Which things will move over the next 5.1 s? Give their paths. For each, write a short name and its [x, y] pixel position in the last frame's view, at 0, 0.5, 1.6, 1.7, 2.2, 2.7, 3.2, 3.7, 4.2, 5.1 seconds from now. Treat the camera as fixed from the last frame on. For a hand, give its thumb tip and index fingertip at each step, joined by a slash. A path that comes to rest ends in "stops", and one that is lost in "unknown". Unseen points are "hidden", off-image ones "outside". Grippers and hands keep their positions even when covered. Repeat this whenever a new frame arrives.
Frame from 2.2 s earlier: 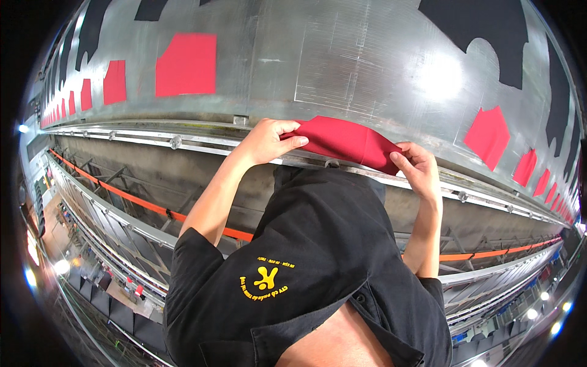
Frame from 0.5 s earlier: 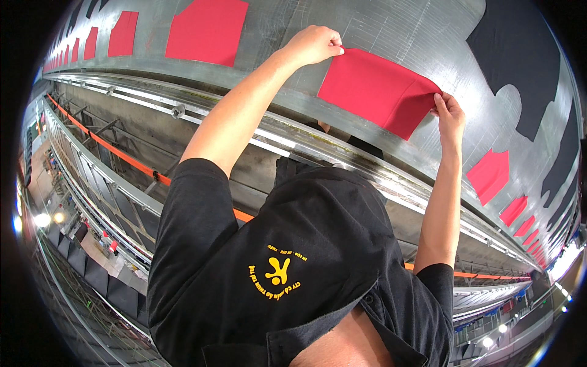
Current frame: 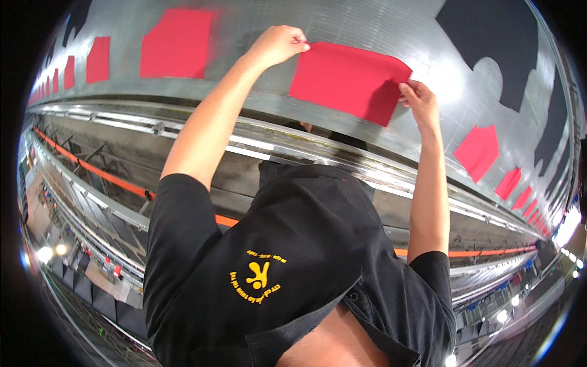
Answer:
red fabric piece: [477, 151] [477, 151] [477, 151] [477, 151] [477, 151] [477, 151] [477, 151] [477, 151] [477, 151] [457, 204]
left hand: [307, 47]/[301, 43] [305, 45]/[298, 43] [330, 88]/[329, 55] [332, 118]/[335, 79] [355, 113]/[348, 88] [395, 133]/[405, 102] [338, 79]/[327, 43] [393, 115]/[398, 83] [382, 120]/[369, 89] [424, 175]/[436, 170]
right hand: [402, 84]/[402, 83] [401, 87]/[400, 87] [403, 82]/[403, 85] [404, 78]/[406, 81] [402, 121]/[404, 115] [389, 149]/[391, 145] [378, 178]/[381, 173] [420, 209]/[421, 204] [480, 157]/[482, 156] [467, 219]/[468, 214]

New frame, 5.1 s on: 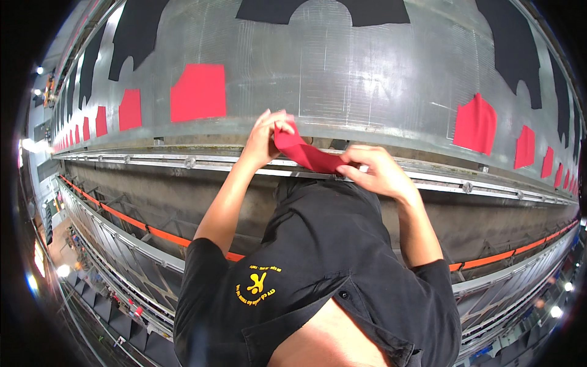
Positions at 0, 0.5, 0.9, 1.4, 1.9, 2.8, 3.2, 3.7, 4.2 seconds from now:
red fabric piece: [307, 153] [344, 119] [345, 108] [349, 99] [348, 94] stops
left hand: [286, 145]/[289, 132] [314, 114]/[311, 107] [314, 100]/[309, 97] [310, 83]/[306, 84] [309, 79]/[305, 79] [306, 78]/[301, 79] stops
right hand: [341, 170]/[343, 163] [387, 118]/[385, 117] [393, 97]/[391, 97] [397, 87]/[395, 87] [398, 82]/[396, 82] [392, 79]/[391, 80] stops

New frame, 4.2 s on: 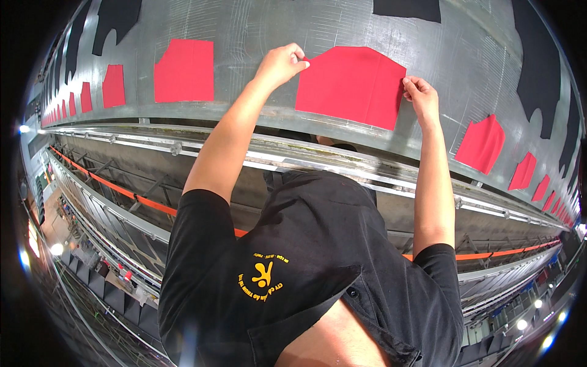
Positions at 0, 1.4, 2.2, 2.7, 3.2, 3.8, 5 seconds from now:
red fabric piece: [481, 144] [481, 144] [481, 144] [481, 144] [481, 144] [472, 134] [475, 160]
left hand: [306, 66]/[300, 57] [367, 163]/[386, 139] [368, 88]/[371, 58] [351, 86]/[348, 56] [366, 86]/[358, 53] [395, 131]/[380, 102] [450, 148]/[447, 142]
right hand: [404, 79]/[402, 79] [399, 93]/[401, 89] [417, 149]/[418, 146] [369, 188]/[370, 184] [397, 206]/[399, 200] [490, 132]/[494, 127] [486, 158]/[485, 154]

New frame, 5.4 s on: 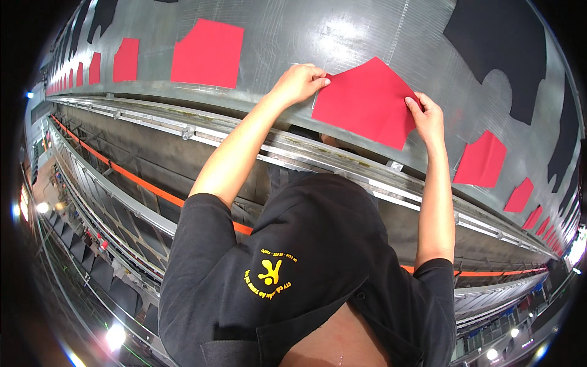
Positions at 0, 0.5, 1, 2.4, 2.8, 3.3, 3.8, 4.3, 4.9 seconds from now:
red fabric piece: [365, 103] [433, 89] [457, 164] [367, 185] [368, 174] [356, 119] [365, 101] [367, 97] [368, 94]
left hand: [327, 82]/[322, 80] [348, 89]/[347, 67] [358, 144]/[365, 120] [343, 167]/[361, 134] [332, 160]/[335, 152] [326, 96]/[321, 93] [331, 72]/[325, 70] [332, 65]/[325, 64] [331, 65]/[324, 63]
right hand: [407, 99]/[407, 94] [469, 112]/[470, 105] [487, 171]/[490, 163] [383, 205]/[382, 200] [394, 192]/[391, 186] [400, 111]/[400, 107] [413, 91]/[413, 87] [414, 85]/[415, 82] [413, 85]/[415, 81]

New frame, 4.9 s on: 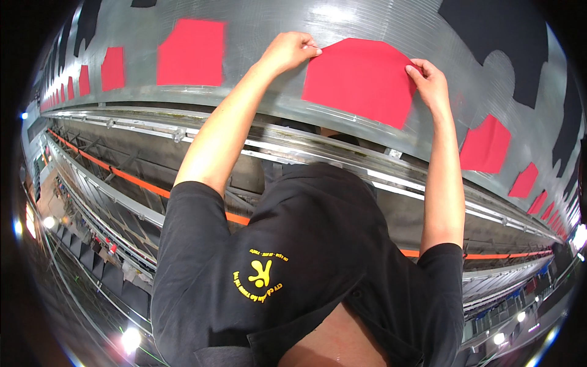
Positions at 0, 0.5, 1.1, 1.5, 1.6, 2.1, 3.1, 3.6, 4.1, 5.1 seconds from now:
red fabric piece: [360, 80] [361, 78] [360, 79] [350, 78] [346, 80] [367, 79] stops
red fabric piece: [485, 145] [485, 145] [485, 145] [485, 145] [485, 145] [485, 145] [485, 145] [485, 145] [473, 132] [464, 249]
left hand: [318, 52]/[310, 51] [316, 51]/[308, 49] [317, 52]/[306, 42] [354, 125]/[366, 93] [359, 124]/[369, 93] [380, 79]/[376, 45] [375, 120]/[375, 80] [412, 116]/[408, 81] [426, 148]/[418, 129] [412, 216]/[410, 211]
right hand: [408, 67]/[410, 62] [411, 78]/[411, 77] [411, 78]/[412, 78] [398, 93]/[397, 89] [394, 110]/[392, 104] [412, 147]/[413, 142] [378, 196]/[381, 191] [474, 174]/[475, 169] [493, 137]/[496, 133] [471, 247]/[472, 243]

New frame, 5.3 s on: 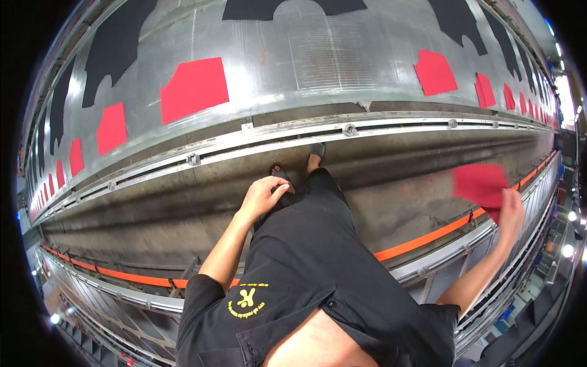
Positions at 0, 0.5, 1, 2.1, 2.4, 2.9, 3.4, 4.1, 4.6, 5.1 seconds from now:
red fabric piece: [480, 186] [388, 220] [383, 170] [395, 176] [405, 158] [382, 82] [355, 108] [330, 87] stops
left hand: [285, 185]/[284, 182] [287, 178]/[286, 175] [289, 113]/[284, 112] [286, 78]/[279, 78] [260, 107]/[253, 116] [337, 116]/[324, 85] [314, 118]/[314, 114] [300, 87]/[294, 88] [297, 80]/[292, 83] [296, 88]/[297, 83]
right hand: [502, 190]/[504, 191] [416, 205]/[416, 206] [372, 181]/[371, 183] [395, 170]/[393, 174] [408, 167]/[407, 171] [395, 101]/[393, 101] [380, 110]/[377, 109] [361, 81]/[360, 79] stops

